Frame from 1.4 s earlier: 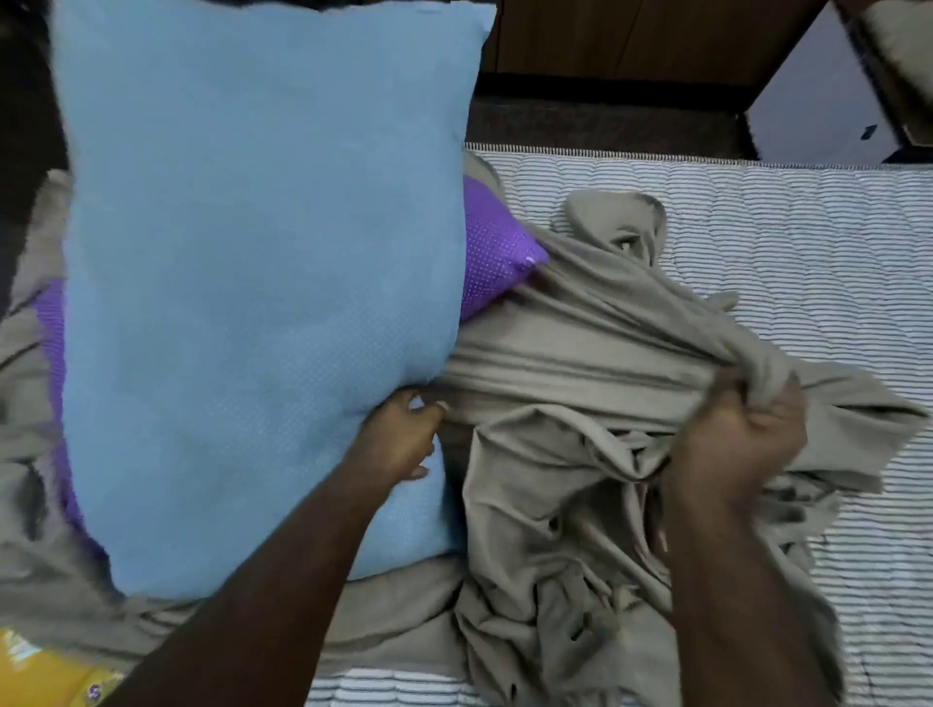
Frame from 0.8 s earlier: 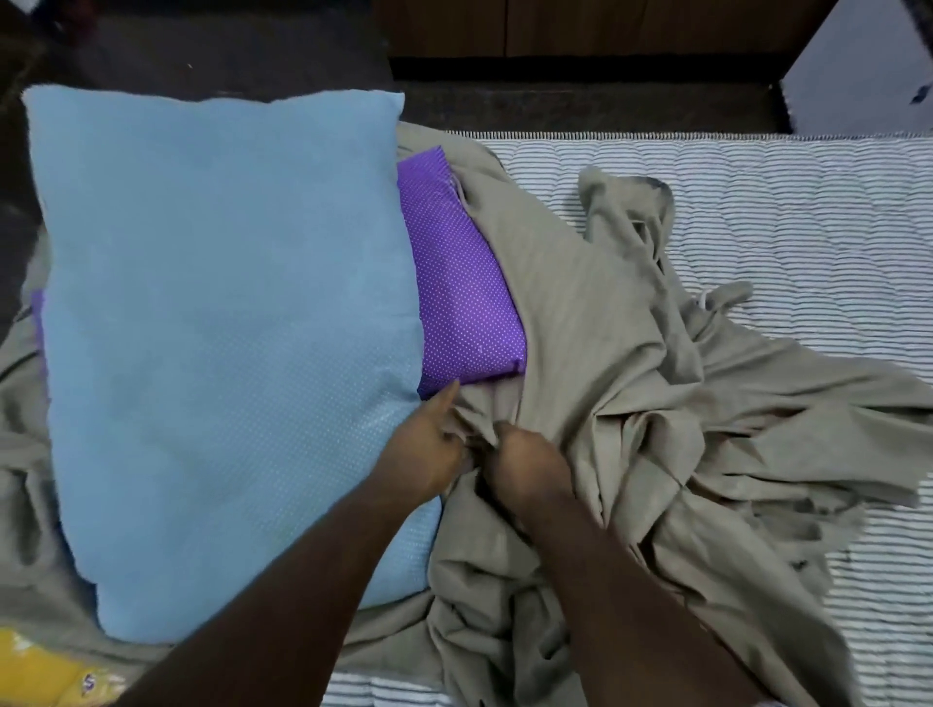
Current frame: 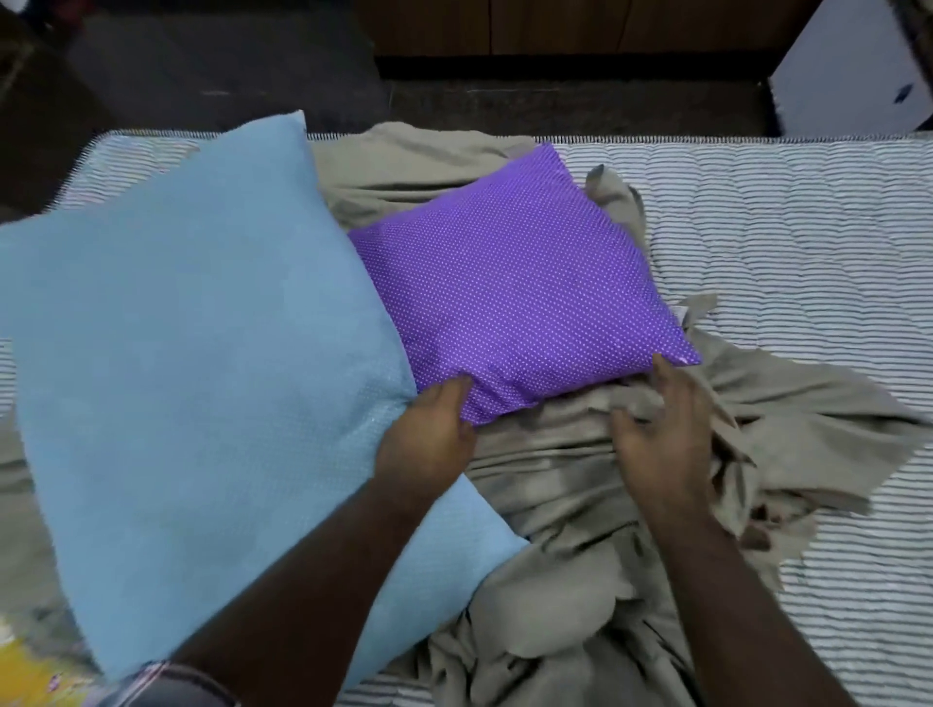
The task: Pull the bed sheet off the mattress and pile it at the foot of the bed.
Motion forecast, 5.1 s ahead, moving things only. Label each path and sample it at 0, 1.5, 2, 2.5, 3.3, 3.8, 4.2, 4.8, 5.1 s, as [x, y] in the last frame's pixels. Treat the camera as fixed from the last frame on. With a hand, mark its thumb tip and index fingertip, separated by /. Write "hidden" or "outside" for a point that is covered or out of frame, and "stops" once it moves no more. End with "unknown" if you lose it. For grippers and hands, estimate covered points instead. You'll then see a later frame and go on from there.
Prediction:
light blue pillow: [211, 408] [95, 327] [156, 338] [161, 325] [104, 401] stops
purple dotted pillow: [503, 284] [466, 319] [466, 319] [466, 319] [436, 319] [419, 299] [357, 288] [264, 272] [233, 302]
khaki bed sheet: [598, 481] [151, 605] [444, 543] [514, 525] [653, 470] [631, 416] [644, 432] [669, 367] [640, 386]
left hand: [468, 425]/[469, 377] outside [181, 455]/[175, 398] [266, 496]/[272, 488] [492, 431]/[487, 351] [472, 360]/[471, 352] unknown
right hand: [617, 409]/[656, 366] outside [213, 638]/[215, 586] [334, 617]/[328, 580] [513, 478]/[529, 463] [564, 442]/[545, 411] [785, 442]/[758, 416] [601, 454]/[603, 396] [554, 535]/[542, 499]

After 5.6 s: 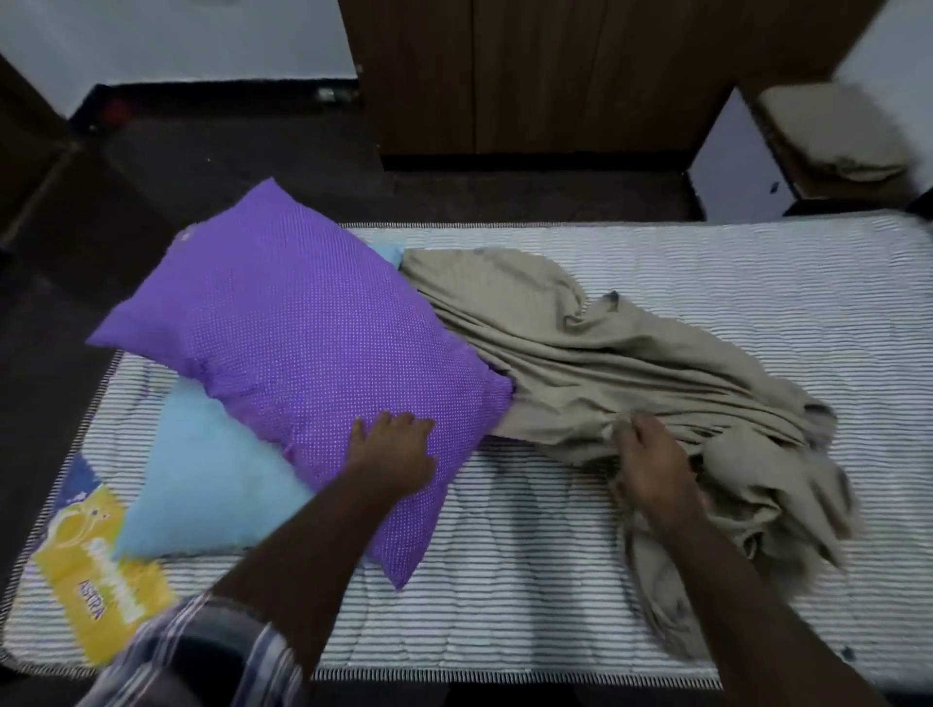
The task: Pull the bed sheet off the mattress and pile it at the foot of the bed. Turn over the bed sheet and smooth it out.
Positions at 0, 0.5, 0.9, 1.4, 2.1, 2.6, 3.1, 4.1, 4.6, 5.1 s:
purple dotted pillow: [313, 343] [318, 320] stops
khaki bed sheet: [641, 386] [690, 497] [869, 537] outside outside outside outside outside outside outside
left hand: [436, 460]/[429, 416] [553, 409]/[548, 336] [722, 379]/[724, 272] outside outside outside outside outside outside outside
right hand: [622, 425]/[621, 439] [709, 334]/[693, 340] outside unknown

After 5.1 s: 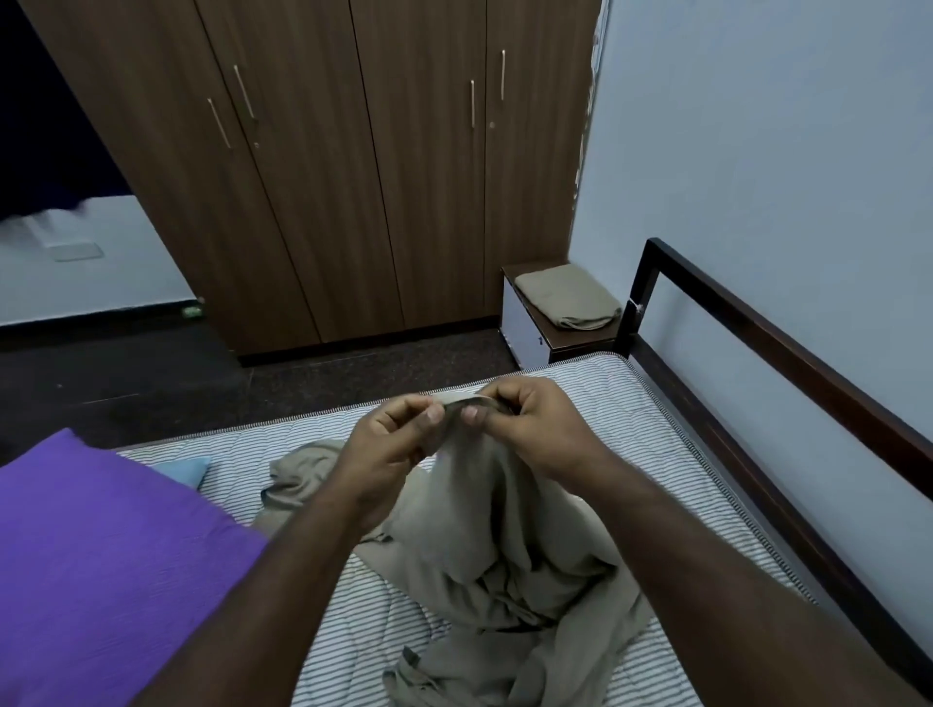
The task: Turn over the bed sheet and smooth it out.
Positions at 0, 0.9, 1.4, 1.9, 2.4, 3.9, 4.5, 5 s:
khaki bed sheet: [496, 561] [500, 575] [491, 566] [490, 562] [492, 562] [476, 552] [472, 553] [505, 490]
left hand: [447, 405]/[448, 406] [497, 436]/[478, 374] [427, 381]/[454, 387] [380, 364]/[402, 371] [415, 356]/[409, 395] [403, 343]/[406, 351] [458, 342]/[458, 364] [386, 294]/[394, 325]
right hand: [462, 413]/[469, 421] [485, 383]/[492, 401] [500, 407]/[520, 429] [526, 441]/[544, 462] [510, 448]/[523, 450] [518, 417]/[531, 438] [490, 445]/[506, 431] [679, 271]/[657, 244]

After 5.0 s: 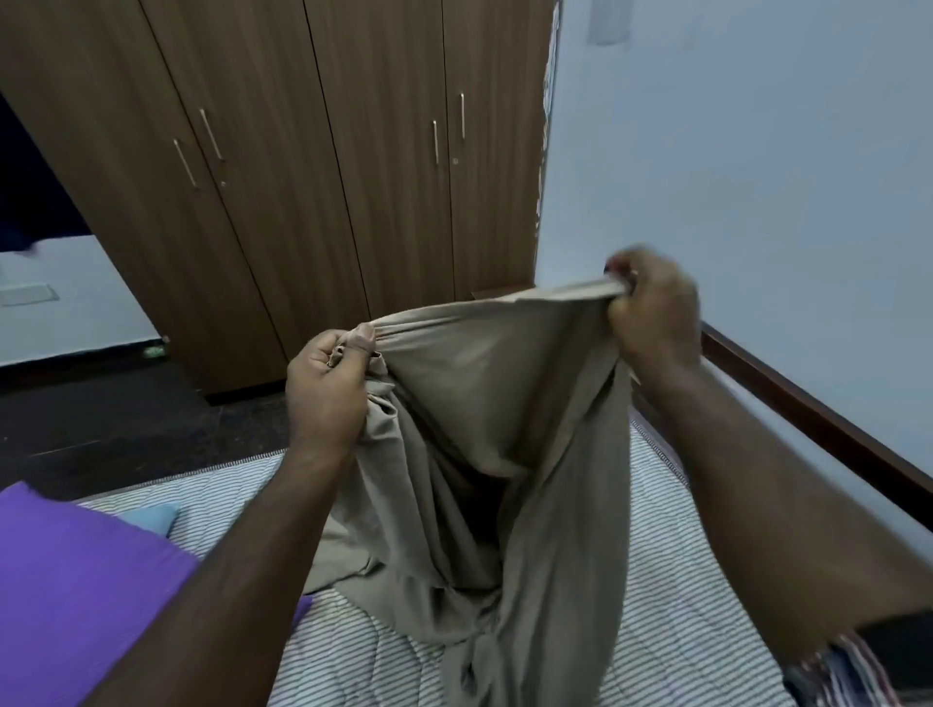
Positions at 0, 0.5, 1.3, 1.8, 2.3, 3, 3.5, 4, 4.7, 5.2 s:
khaki bed sheet: [488, 503] [477, 522] [472, 538] [467, 558] [470, 548] [468, 554] [459, 554] [443, 550] [452, 542] [460, 457]
left hand: [367, 323]/[375, 351] [367, 394]/[360, 400] [378, 408]/[409, 404] [434, 421]/[440, 406] [401, 405]/[414, 413] [416, 424]/[418, 416] [431, 409]/[449, 407] [357, 385]/[391, 364] [467, 388]/[440, 410] [379, 319]/[371, 361]
right hand: [632, 291]/[612, 268] [543, 350]/[508, 348] [531, 382]/[506, 383] [449, 408]/[448, 411] [495, 392]/[520, 391] [518, 423]/[527, 411] [480, 391]/[466, 393] [503, 479]/[520, 486] [467, 388]/[464, 397] [526, 245]/[533, 240]

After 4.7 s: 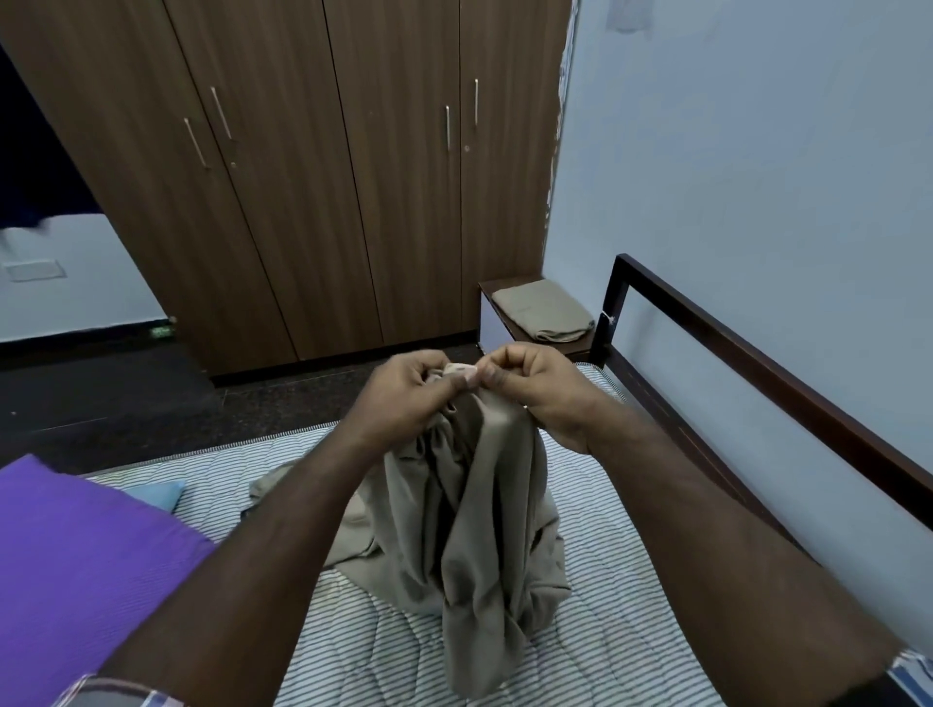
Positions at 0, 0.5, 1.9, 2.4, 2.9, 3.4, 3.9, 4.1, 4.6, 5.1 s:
khaki bed sheet: [459, 525] [470, 441] [473, 503] [477, 494] [481, 525] [468, 510] [470, 511] [459, 524] [447, 558] [454, 562]
left hand: [479, 373]/[450, 394] [393, 301]/[383, 343] [431, 347]/[404, 351] [380, 318]/[364, 331] [458, 409]/[480, 345] [417, 362]/[422, 366] [427, 390]/[430, 362] [414, 403]/[423, 380] [425, 435]/[421, 424] [436, 445]/[429, 438]
right hand: [478, 373]/[475, 383] [544, 230]/[551, 225] [506, 386]/[510, 380] [542, 412]/[547, 399] [514, 406]/[521, 427] [545, 478]/[534, 429] [516, 453]/[516, 451] [489, 450]/[497, 457] [450, 489]/[437, 476] [441, 451]/[437, 439]

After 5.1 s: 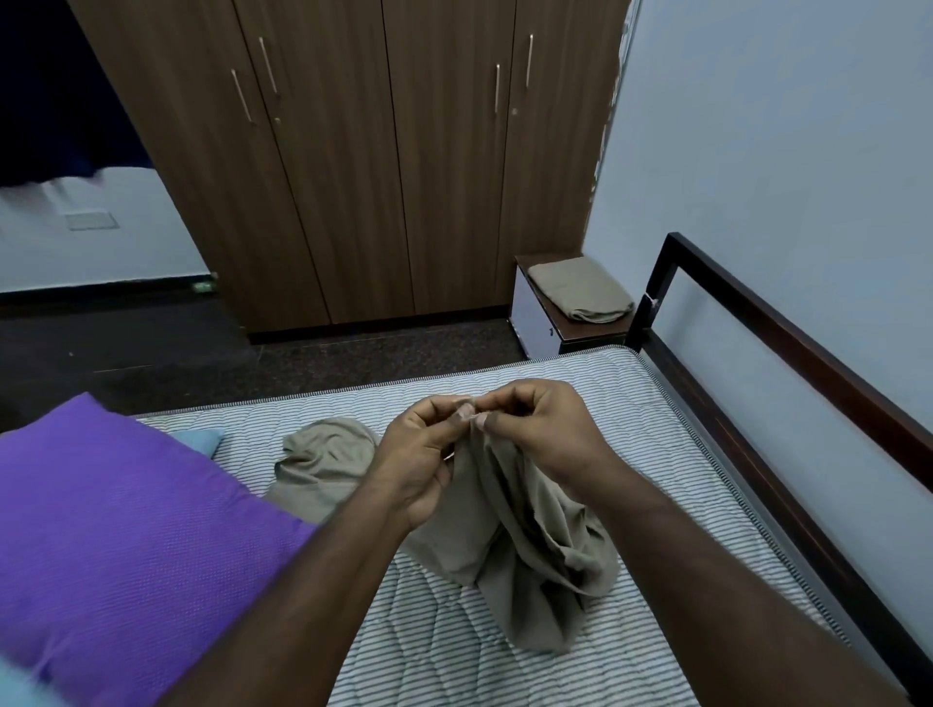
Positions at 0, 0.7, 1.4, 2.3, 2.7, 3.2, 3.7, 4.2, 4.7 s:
khaki bed sheet: [488, 532] [478, 545] [468, 554] [398, 682] [455, 649] [521, 544] [491, 530] [493, 517] [503, 504]
left hand: [477, 415]/[469, 408] [474, 523]/[472, 518] [384, 625]/[380, 618] [384, 586]/[394, 583] [444, 501]/[447, 477] [444, 404]/[444, 403] [443, 369]/[440, 359] [502, 364]/[484, 368] [508, 393]/[496, 412]
right hand: [481, 421]/[478, 409] [512, 526]/[509, 512] outside [410, 598]/[401, 591] [456, 485]/[462, 478] [485, 436]/[473, 424] [452, 368]/[468, 367] [474, 316]/[490, 320] [492, 299]/[508, 303]

